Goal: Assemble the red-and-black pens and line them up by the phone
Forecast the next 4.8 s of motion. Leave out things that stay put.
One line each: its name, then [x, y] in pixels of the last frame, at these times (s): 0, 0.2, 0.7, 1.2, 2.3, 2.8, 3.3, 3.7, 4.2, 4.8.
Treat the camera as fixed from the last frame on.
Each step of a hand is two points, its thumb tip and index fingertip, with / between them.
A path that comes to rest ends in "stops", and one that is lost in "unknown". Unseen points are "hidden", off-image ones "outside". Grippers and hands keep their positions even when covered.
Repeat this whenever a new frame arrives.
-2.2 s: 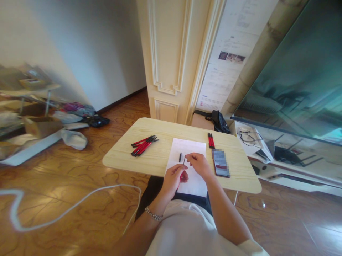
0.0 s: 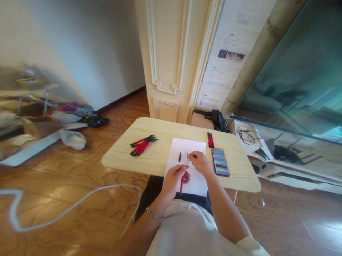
red pen barrel: [182, 183] [183, 184] [184, 184] [187, 183] [189, 185] [187, 182] [186, 181] [186, 177] [187, 174] [196, 165]
left hand: [187, 167]/[189, 168] [188, 167]/[188, 165] [189, 166]/[187, 170] [190, 169]/[188, 170] [193, 172]/[189, 174] [191, 171]/[186, 173] [190, 170]/[185, 172] stops
right hand: [188, 155]/[189, 160] [189, 162]/[187, 165] [189, 166]/[186, 169] [190, 166]/[187, 168] [191, 169]/[187, 169] [193, 158]/[191, 159] [193, 158]/[191, 160] [196, 159]/[195, 158] [189, 173]/[190, 173] [197, 163]/[197, 163]

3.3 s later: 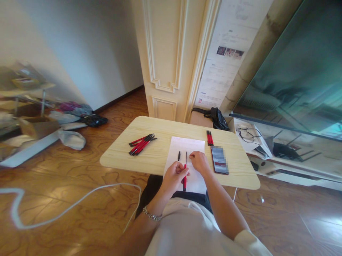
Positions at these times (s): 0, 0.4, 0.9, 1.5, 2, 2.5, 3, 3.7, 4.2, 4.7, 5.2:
red pen barrel: [185, 179] [185, 176] [185, 172] [195, 163] [195, 160] [195, 159] [196, 159] [196, 159] [195, 158] [195, 156] [190, 160]
left hand: [189, 169]/[184, 170] [188, 167]/[184, 163] [189, 166]/[187, 164] [190, 167]/[188, 166] [191, 169]/[189, 169] [190, 169]/[188, 169] [180, 170]/[181, 167] [181, 169]/[181, 167] [188, 173]/[188, 172] [188, 172]/[187, 171] [187, 168]/[186, 162]
right hand: [191, 157]/[190, 158] [194, 157]/[194, 156] [187, 172]/[189, 171] [195, 161]/[196, 161] [197, 157]/[197, 158] [196, 158]/[196, 159] [202, 161]/[200, 158] [201, 155]/[200, 154] [193, 153]/[196, 155] [194, 153]/[196, 155] [193, 157]/[191, 158]

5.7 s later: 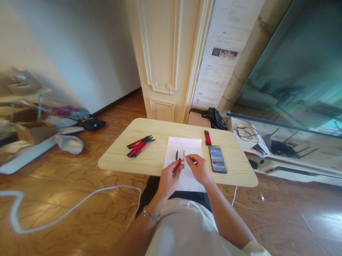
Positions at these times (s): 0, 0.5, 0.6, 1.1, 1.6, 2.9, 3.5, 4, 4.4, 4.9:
thin ink refill: [184, 157] [184, 157] [184, 157] [184, 157] [184, 157] [184, 157] [184, 157] [183, 153] [184, 152] [190, 147]
tiny white pen part: hidden hidden hidden hidden [186, 154] [183, 160] hidden hidden hidden hidden
right hand: [189, 159]/[186, 158] [188, 157]/[188, 155] [188, 157]/[188, 155] [189, 157]/[189, 158] [189, 155]/[186, 154] [184, 163]/[182, 160] [188, 156]/[186, 155] [184, 154]/[187, 154] [186, 152]/[186, 154] [192, 146]/[191, 145]

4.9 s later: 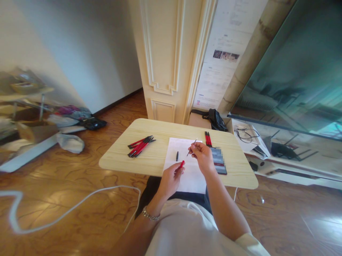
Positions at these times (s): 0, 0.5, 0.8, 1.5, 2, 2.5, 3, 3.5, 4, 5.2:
thin ink refill: [191, 148] [189, 150] [185, 153] [184, 155] [183, 156] [178, 154] [177, 154] [176, 154] [177, 155] [183, 155]
right hand: [192, 146]/[192, 146] [190, 149]/[190, 148] [185, 154]/[184, 154] [184, 158]/[183, 160] [183, 161]/[183, 161] [181, 155]/[180, 155] [179, 155]/[179, 154] [181, 156]/[180, 153] [181, 159]/[181, 154] [189, 144]/[188, 143]

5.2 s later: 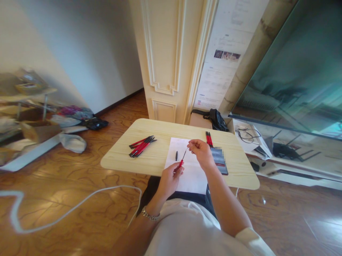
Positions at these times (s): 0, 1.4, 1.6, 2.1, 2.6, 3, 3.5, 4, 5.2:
red pen barrel: [180, 166] [176, 165] [176, 164] [175, 164] [179, 166] [178, 166] [179, 166] [179, 166] [181, 176]
black pen grip tip: [176, 156] [176, 156] [176, 156] [179, 156] [189, 143] [188, 143] [188, 144] [184, 151] [185, 157]
left hand: [183, 168]/[184, 163] [180, 167]/[181, 163] [179, 167]/[180, 163] [179, 166]/[180, 162] [182, 168]/[184, 163] [182, 168]/[183, 163] [182, 168]/[184, 164] [182, 168]/[183, 163] [184, 170]/[188, 171]
right hand: [190, 144]/[189, 143] [181, 155]/[180, 154] [176, 153]/[180, 154] [179, 151]/[181, 154] [191, 139]/[192, 140] [190, 139]/[190, 140] [189, 140]/[190, 140] [185, 147]/[186, 147] [186, 155]/[183, 155]

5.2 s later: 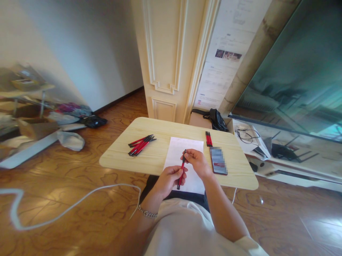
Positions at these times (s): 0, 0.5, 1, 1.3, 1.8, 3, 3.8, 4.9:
left hand: [183, 170]/[187, 171] [183, 169]/[185, 170] [183, 170]/[180, 170] [185, 170]/[184, 170] [185, 170]/[187, 171] [186, 170]/[188, 172] [186, 173]/[182, 173] [185, 172]/[183, 173]
right hand: [185, 154]/[183, 154] [185, 155]/[183, 156] [183, 156]/[185, 157] [184, 154]/[186, 154] [188, 153]/[184, 153] [188, 154]/[184, 155] [185, 156]/[188, 160] [185, 156]/[184, 159]

